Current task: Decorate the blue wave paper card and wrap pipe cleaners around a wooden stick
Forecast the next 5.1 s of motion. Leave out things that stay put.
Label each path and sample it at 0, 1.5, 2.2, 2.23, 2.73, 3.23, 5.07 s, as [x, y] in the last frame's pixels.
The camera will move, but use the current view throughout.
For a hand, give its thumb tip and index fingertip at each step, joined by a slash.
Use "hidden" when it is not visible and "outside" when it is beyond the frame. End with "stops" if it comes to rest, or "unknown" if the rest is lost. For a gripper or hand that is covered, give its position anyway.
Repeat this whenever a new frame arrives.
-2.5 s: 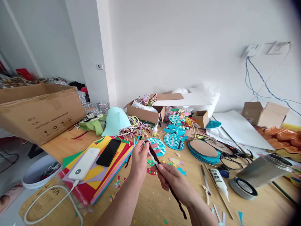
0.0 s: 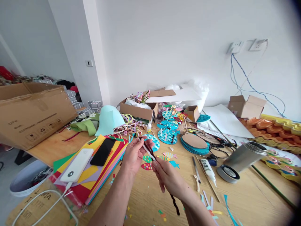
dark brown pipe cleaners: [154, 158] [149, 152] [150, 157] [150, 157] [145, 151] [148, 153] [148, 149]
white pipe cleaner: [148, 151] [147, 148] [145, 148] [145, 148] [143, 146] stops
left hand: [146, 139]/[146, 138] [147, 140]/[151, 145] [146, 140]/[150, 148] [146, 140]/[149, 148] [145, 139]/[149, 144] [148, 140]/[151, 145] [141, 140]/[147, 141]
right hand: [151, 160]/[154, 171] [156, 162]/[154, 165] [158, 161]/[153, 171] [158, 161]/[153, 171] [157, 163]/[157, 170] [153, 161]/[157, 169] [174, 224]/outside

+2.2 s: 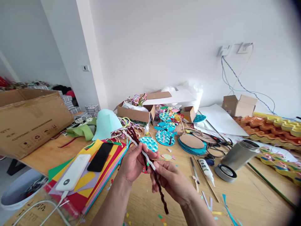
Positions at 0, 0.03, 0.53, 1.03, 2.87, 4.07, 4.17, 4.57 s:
dark brown pipe cleaners: [147, 160] [147, 160] [142, 154] [145, 156] [145, 152] [148, 154] stops
red-handled scissors: hidden hidden hidden hidden [175, 225] [158, 176] stops
left hand: [142, 143]/[146, 150] [142, 143]/[146, 150] [142, 142]/[145, 147] [145, 143]/[148, 148] [138, 143]/[144, 144] [142, 145]/[147, 146] stops
right hand: [155, 163]/[150, 174] [155, 164]/[150, 174] [154, 165]/[154, 173] [150, 164]/[154, 172] outside [157, 164]/[152, 181] [157, 163]/[152, 179] [158, 163]/[152, 174]

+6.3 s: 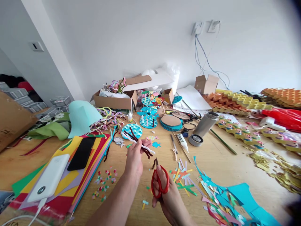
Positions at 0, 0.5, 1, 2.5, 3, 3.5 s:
dark brown pipe cleaners: [141, 146] [132, 142] [133, 141] [155, 158] [147, 170] [150, 161]
white pipe cleaner: [140, 144] [128, 139] [129, 139] [153, 158] [143, 173] [127, 162]
red-handled scissors: [159, 177] [148, 207] [146, 203] stops
left hand: [143, 138]/[146, 141] [132, 133]/[136, 136] [133, 133]/[138, 136] [160, 164]/[161, 173] [146, 168]/[149, 175] [129, 157]/[132, 159]
right hand: [158, 165]/[154, 183] [157, 220]/[160, 216] [153, 155]/[149, 155] [155, 148]/[155, 155] [145, 159]/[148, 165] [152, 157]/[154, 154]

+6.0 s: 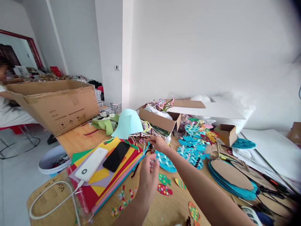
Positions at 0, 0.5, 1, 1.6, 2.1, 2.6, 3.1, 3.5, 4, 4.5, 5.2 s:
tan pipe cleaner: hidden [147, 139] [143, 146] [137, 156] [142, 169] [188, 208] [199, 206] outside outside outside outside
left hand: [155, 159]/[155, 156] [143, 139]/[143, 139] [143, 148]/[145, 149] [137, 166]/[140, 165] [141, 175]/[146, 176] [158, 221]/outside [141, 210]/[151, 190] [162, 209]/[166, 219] [185, 206]/[191, 219] [208, 189]/[206, 186] [209, 197]/[207, 190]
right hand: [148, 143]/[147, 140] [150, 139]/[149, 136] [142, 140]/[141, 138] [145, 138]/[143, 137] [160, 169]/[162, 173] [224, 205]/[229, 219] outside outside [214, 224]/[196, 216] [226, 205]/[215, 207] [222, 209]/[213, 213]

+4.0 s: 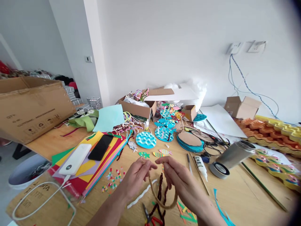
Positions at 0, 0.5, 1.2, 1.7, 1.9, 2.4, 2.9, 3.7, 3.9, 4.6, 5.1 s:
tan pipe cleaner: [165, 207] [169, 192] [162, 187] [160, 190] [167, 195] [169, 198] [183, 181] [165, 186] [175, 185] [171, 188] [168, 194]
left hand: [151, 161]/[156, 168] [163, 146]/[165, 146] [165, 150]/[165, 148] [166, 151]/[167, 149] [163, 149]/[164, 150] [163, 151]/[163, 155] [162, 152]/[161, 157] [159, 149]/[155, 155] [161, 153]/[162, 151] [159, 156]/[154, 160] [160, 152]/[157, 154]
right hand: [165, 163]/[157, 164] [171, 151]/[168, 155] [168, 153]/[165, 158] [168, 149]/[164, 155] [168, 149]/[166, 157] [165, 152]/[165, 157] [165, 154]/[162, 164] [161, 156]/[162, 162] [163, 155]/[167, 161] [162, 164]/[161, 169] [158, 157]/[161, 166]

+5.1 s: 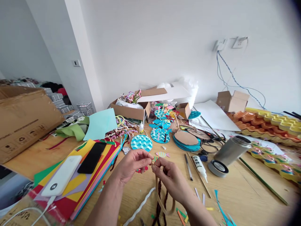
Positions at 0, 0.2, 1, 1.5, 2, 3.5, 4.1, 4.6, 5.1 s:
tan pipe cleaner: [166, 210] [165, 211] [163, 205] [161, 206] [160, 199] [159, 201] [153, 195] [152, 192] [148, 194]
left hand: [153, 159]/[152, 161] [154, 160]/[150, 165] [153, 156]/[149, 164] [156, 158]/[152, 162] [160, 163]/[158, 161] [156, 159]/[153, 154] [154, 156]/[151, 152] [155, 154]/[149, 142] [155, 154]/[150, 148]
right hand: [152, 165]/[156, 175] [151, 168]/[154, 176] [154, 170]/[154, 176] [151, 168]/[152, 173] [157, 158]/[159, 171] [156, 158]/[157, 166] [153, 159]/[153, 164] [153, 159]/[152, 164] [152, 159]/[148, 164]

